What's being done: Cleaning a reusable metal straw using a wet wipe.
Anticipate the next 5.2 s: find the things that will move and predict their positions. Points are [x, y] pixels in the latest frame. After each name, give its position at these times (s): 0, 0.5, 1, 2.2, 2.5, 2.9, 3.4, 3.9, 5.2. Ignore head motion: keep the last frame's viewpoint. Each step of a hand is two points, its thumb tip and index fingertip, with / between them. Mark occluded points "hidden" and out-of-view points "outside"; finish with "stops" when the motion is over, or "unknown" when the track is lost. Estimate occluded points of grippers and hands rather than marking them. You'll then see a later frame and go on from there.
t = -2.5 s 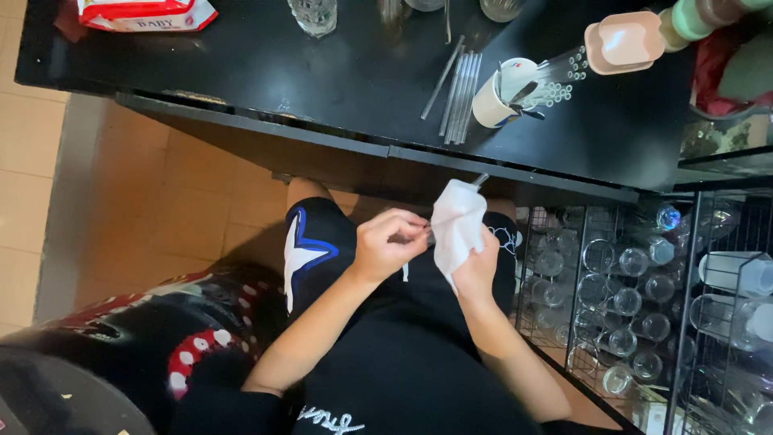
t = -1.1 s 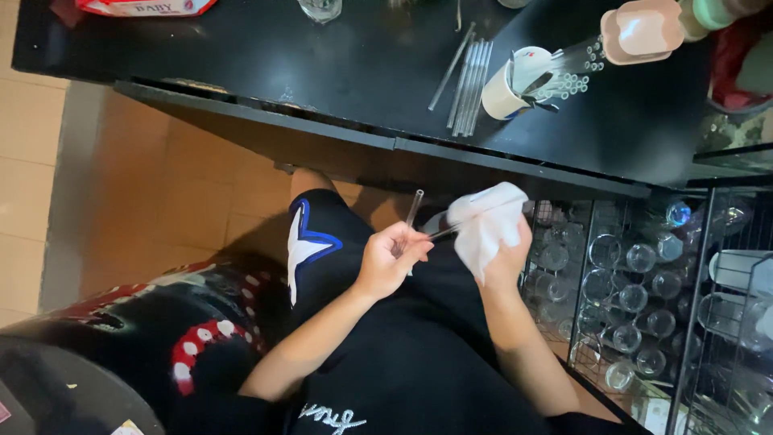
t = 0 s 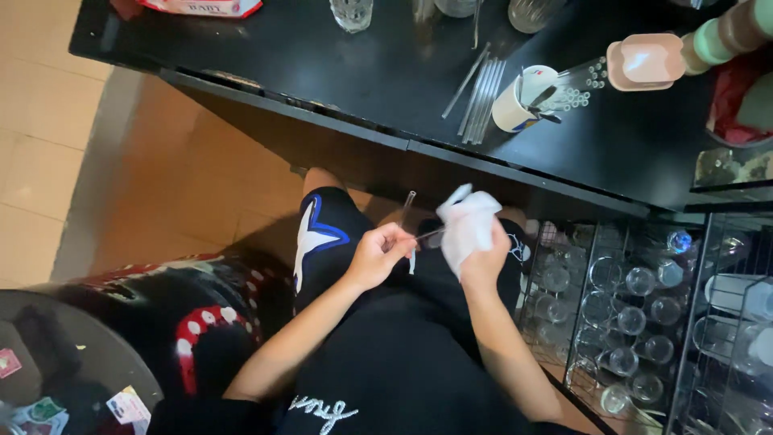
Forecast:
white wet wipe: [467, 226] [420, 236] [458, 223] [430, 235] [462, 226] [423, 238] [454, 230] [463, 227] [452, 229]
clear reusable straw: [405, 214] [399, 219] [405, 226] [402, 233] [397, 223] [402, 231] [397, 225] [400, 223] [395, 214]
left hand: [412, 244]/[412, 246] [406, 246]/[405, 248] [407, 249]/[405, 248] [402, 244]/[404, 243] [403, 244]/[402, 239] [401, 243]/[403, 239] [402, 245]/[402, 237] [401, 239]/[403, 235] [400, 234]/[401, 229]
right hand: [462, 220]/[466, 210] [419, 240]/[416, 233] [452, 218]/[455, 209] [432, 235]/[431, 225] [453, 220]/[456, 212] [421, 237]/[419, 230] [457, 225]/[456, 216] [460, 219]/[459, 212] [445, 224]/[445, 216]

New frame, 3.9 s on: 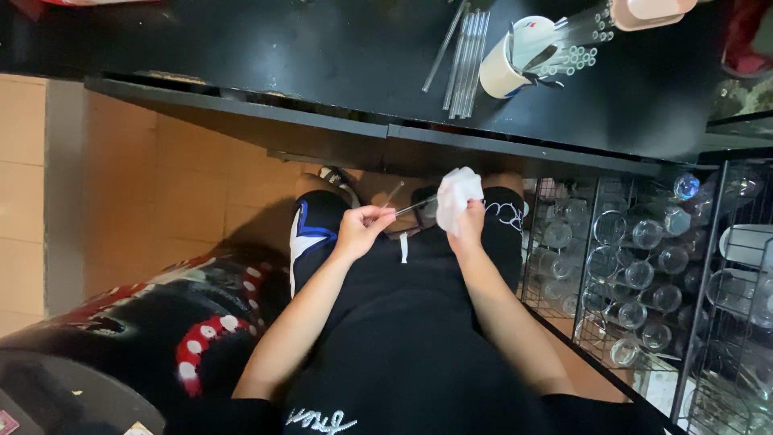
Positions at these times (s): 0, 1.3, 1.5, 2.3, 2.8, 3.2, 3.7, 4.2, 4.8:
white wet wipe: [457, 197] [445, 199] [455, 199] [453, 195] [409, 219] [401, 234] [415, 246] [416, 264] [418, 262]
clear reusable straw: [420, 204] [416, 200] [419, 203] [419, 204] [391, 200] [370, 199] [380, 206] [380, 215] [369, 211]
clear reusable straw: [388, 201] [382, 191] [383, 195] [389, 202] [369, 190] [334, 179] [340, 180] [328, 175] [304, 191]
left hand: [391, 218]/[393, 213] [390, 213]/[390, 206] [393, 216]/[391, 210] [397, 221]/[396, 214] [387, 208]/[389, 198] [362, 191]/[362, 189] [370, 202]/[376, 192] [377, 206]/[375, 198] [360, 206]/[359, 199]
right hand: [452, 188]/[451, 180] [437, 195]/[435, 186] [457, 190]/[456, 181] [452, 191]/[452, 181] [408, 214]/[399, 207] [406, 227]/[392, 213] [409, 240]/[399, 239] [409, 243]/[401, 248] [408, 243]/[397, 252]

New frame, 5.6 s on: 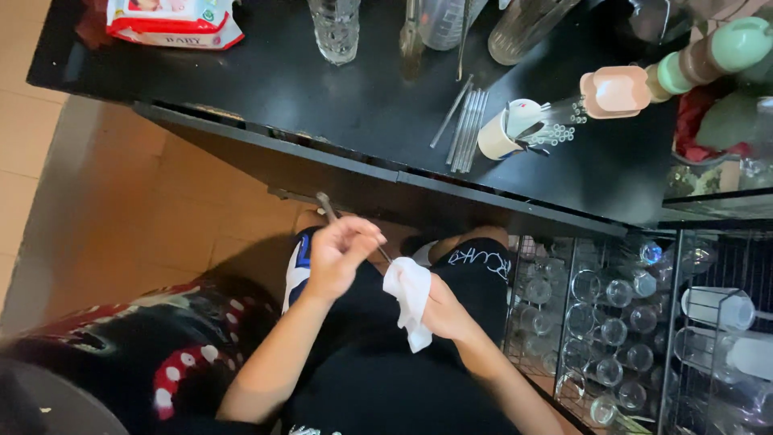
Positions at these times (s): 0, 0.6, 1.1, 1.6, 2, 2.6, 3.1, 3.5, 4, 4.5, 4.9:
white wet wipe: [409, 296] [419, 293] [419, 293] [419, 295] [417, 303] [425, 309] [429, 307] [427, 278] [401, 312] [447, 269] [458, 258]
clear reusable straw: [380, 250] [392, 257] hidden hidden hidden [373, 242] [374, 246] [406, 265] [425, 263] [443, 262] [425, 264]
clear reusable straw: [331, 214] [357, 230] [381, 229] [368, 224] [372, 228] [308, 194] [304, 190] [385, 234] [398, 238] [393, 259] [397, 255]
left hand: [376, 243]/[377, 238] [390, 254]/[392, 249] [400, 255]/[400, 249] [397, 253]/[394, 248] [397, 261]/[395, 256] [365, 228]/[359, 223] [351, 225]/[343, 220] [404, 261]/[401, 254] [404, 265]/[404, 258] [403, 273]/[396, 278] [405, 276]/[407, 274]
right hand: [403, 281]/[393, 288] [408, 285]/[399, 289] [410, 287]/[402, 286] [410, 285]/[402, 283] [414, 290]/[403, 276] [415, 295]/[403, 293] [427, 285]/[417, 290] [432, 262]/[415, 254] [402, 288]/[388, 293] [461, 252]/[440, 244] [454, 253]/[455, 240]

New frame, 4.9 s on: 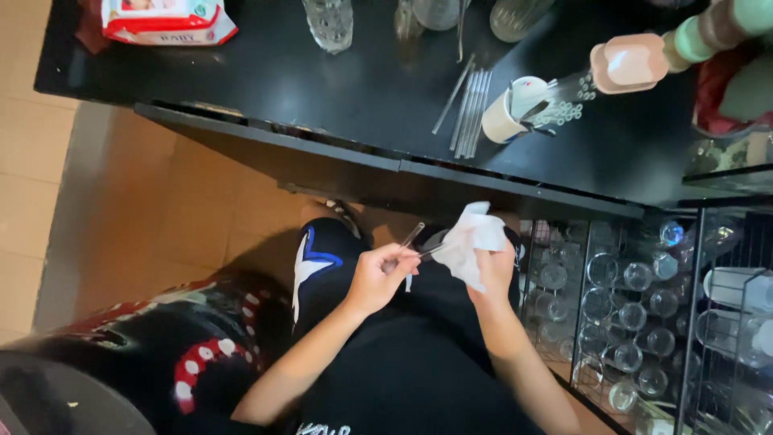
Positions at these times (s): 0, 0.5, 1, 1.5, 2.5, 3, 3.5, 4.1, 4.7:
white wet wipe: [470, 242] [454, 231] [445, 237] [425, 243] [461, 236] [454, 230] [441, 233] [423, 245] [424, 242]
clear reusable straw: [436, 249] [425, 233] [423, 239] [433, 236] [428, 239] [427, 236] [420, 237] [437, 237] [436, 229]
clear reusable straw: [407, 240] [394, 224] [404, 232] [402, 233] [401, 231] [403, 230] [400, 228] [404, 228] [401, 234]
left hand: [416, 262]/[418, 260] [398, 247]/[398, 242] [402, 251]/[403, 249] [403, 250]/[407, 246] [402, 250]/[404, 246] [402, 250]/[403, 246] [401, 248]/[402, 243] [406, 249]/[407, 243] [408, 253]/[408, 246]
right hand: [466, 236]/[467, 224] [461, 222]/[455, 216] [442, 236]/[440, 225] [428, 245]/[425, 234] [457, 231]/[454, 221] [453, 223]/[448, 216] [437, 233]/[433, 224] [419, 247]/[415, 236] [424, 240]/[419, 235]

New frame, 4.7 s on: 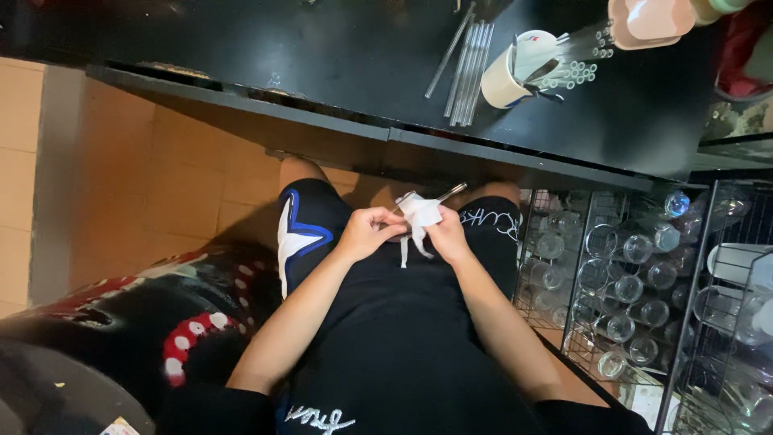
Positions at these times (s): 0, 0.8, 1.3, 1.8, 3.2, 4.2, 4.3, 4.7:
white wet wipe: [420, 216] [409, 240] [410, 238] [410, 251] [426, 215] [418, 215] [439, 202] [442, 203]
clear reusable straw: [432, 203] [379, 203] [384, 198] [386, 210] [427, 206] [427, 207] [414, 209] [418, 210]
clear reusable straw: [395, 209] [329, 159] [330, 153] [331, 163] [390, 197] stops
left hand: [402, 229]/[403, 221] [371, 190]/[365, 186] [374, 188]/[371, 181] [374, 196]/[376, 184] [400, 221]/[393, 215] [396, 224]/[397, 221] stops
right hand: [420, 215]/[415, 209] [406, 229]/[397, 230] [409, 228]/[393, 222] [407, 239]/[390, 236] [432, 207]/[428, 198] [415, 221]/[411, 213] [433, 208]/[430, 198] [442, 204]/[441, 193]

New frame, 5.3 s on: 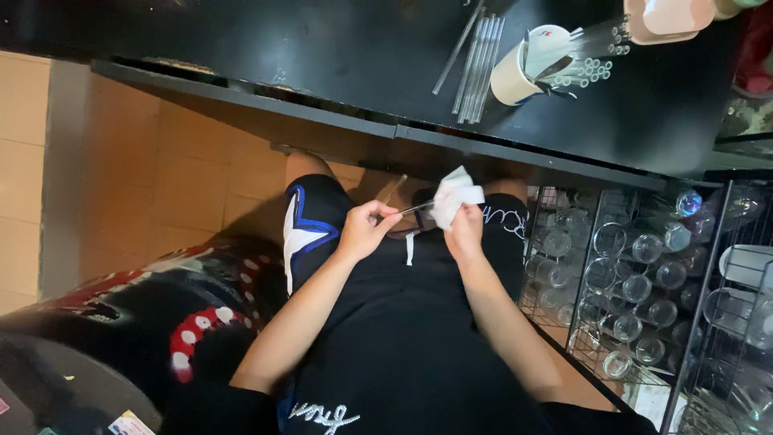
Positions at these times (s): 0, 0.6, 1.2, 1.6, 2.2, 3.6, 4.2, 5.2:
white wet wipe: [455, 196] [456, 198] [464, 193] [418, 207] [434, 202] [473, 202] [428, 219] [473, 246]
clear reusable straw: [420, 207] [421, 204] [421, 202] [430, 202] [424, 202] [425, 208] [431, 198] outside
clear reusable straw: [390, 195] [391, 192] [386, 188] [390, 195] [389, 192] [382, 188] [399, 218] outside
left hand: [398, 218]/[396, 215] [398, 214]/[396, 212] [393, 212]/[393, 208] [395, 217]/[396, 213] [395, 214]/[397, 210] [386, 219]/[389, 216] [408, 246]/[417, 235] outside
right hand: [454, 196]/[450, 188] [459, 194]/[456, 185] [461, 197]/[460, 186] [415, 214]/[412, 204] [434, 202]/[433, 192] [467, 196]/[468, 192] [427, 223]/[423, 206] [488, 217]/[487, 223]

